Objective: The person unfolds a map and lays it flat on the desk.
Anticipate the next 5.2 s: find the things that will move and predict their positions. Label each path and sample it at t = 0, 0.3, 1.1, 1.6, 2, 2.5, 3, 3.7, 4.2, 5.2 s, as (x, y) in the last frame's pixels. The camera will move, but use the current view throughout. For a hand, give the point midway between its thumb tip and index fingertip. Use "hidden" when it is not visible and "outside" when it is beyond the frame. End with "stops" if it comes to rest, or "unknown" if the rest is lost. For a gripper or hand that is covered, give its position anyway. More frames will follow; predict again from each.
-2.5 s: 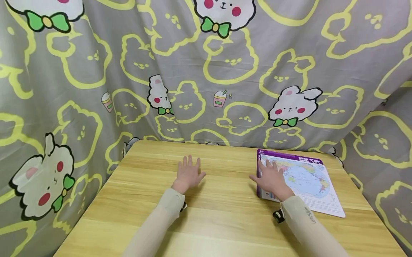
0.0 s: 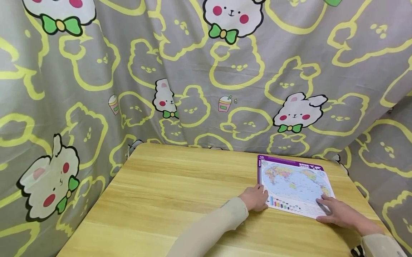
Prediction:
folding world map with purple border: (295, 186) (291, 185) (280, 185) (273, 186) (268, 185) (260, 185) (253, 184) (245, 184) (239, 184) (237, 184)

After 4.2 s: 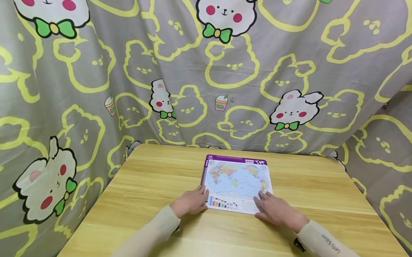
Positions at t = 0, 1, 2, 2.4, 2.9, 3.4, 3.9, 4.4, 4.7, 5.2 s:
right hand: (257, 209) (254, 209) (255, 208) (257, 207) (258, 206) (260, 203) (261, 200) (262, 197) stops

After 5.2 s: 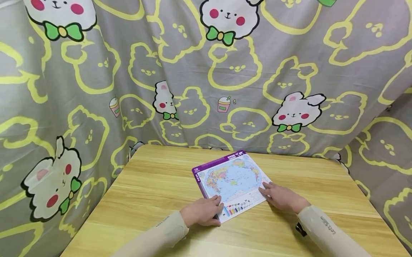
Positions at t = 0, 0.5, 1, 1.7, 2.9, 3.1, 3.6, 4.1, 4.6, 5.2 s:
left hand: (223, 218) (224, 218) (226, 219) (229, 221) (235, 222) (237, 223) (240, 224) (239, 223) (217, 202) (208, 194)
right hand: (264, 196) (263, 194) (262, 192) (262, 190) (260, 186) (260, 185) (259, 183) (257, 185) (254, 201) (244, 220)

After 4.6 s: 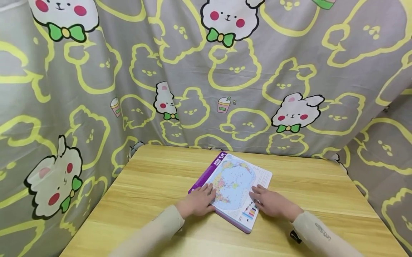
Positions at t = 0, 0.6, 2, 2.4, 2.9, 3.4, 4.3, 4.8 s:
folding world map with purple border: (232, 188) (233, 188) (231, 187) (231, 186) (230, 185) (230, 184) (227, 180) (224, 178)
left hand: (217, 201) (208, 194) (209, 200) (208, 202) (208, 204) (209, 205) (207, 202) (203, 200)
right hand: (253, 200) (243, 219) (244, 221) (245, 218) (245, 215) (245, 212) (242, 204) (238, 202)

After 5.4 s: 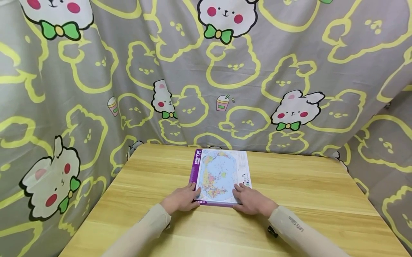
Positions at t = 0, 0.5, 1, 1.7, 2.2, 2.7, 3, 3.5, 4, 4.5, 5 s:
folding world map with purple border: (221, 176) (221, 176) (221, 176) (221, 176) (221, 176) (221, 176) (221, 175) (222, 174) (224, 173) (227, 172) (232, 171)
right hand: (233, 200) (233, 200) (224, 201) (207, 200) (202, 201) (204, 201) (204, 198) (206, 193) (213, 187) (223, 180) (235, 177)

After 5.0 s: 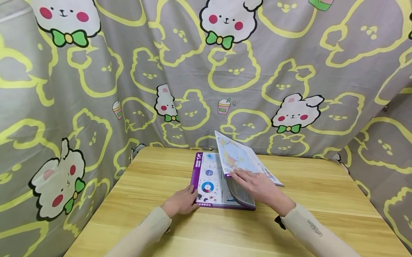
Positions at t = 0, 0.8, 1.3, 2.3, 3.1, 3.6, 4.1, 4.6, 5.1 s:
folding world map with purple border: (234, 172) (237, 171) (241, 170) (247, 169) (245, 171) (247, 172) (249, 174) stops
right hand: (236, 178) (255, 175) (269, 174) (290, 180) (300, 187) (299, 192) (300, 197) (300, 201) (300, 203)

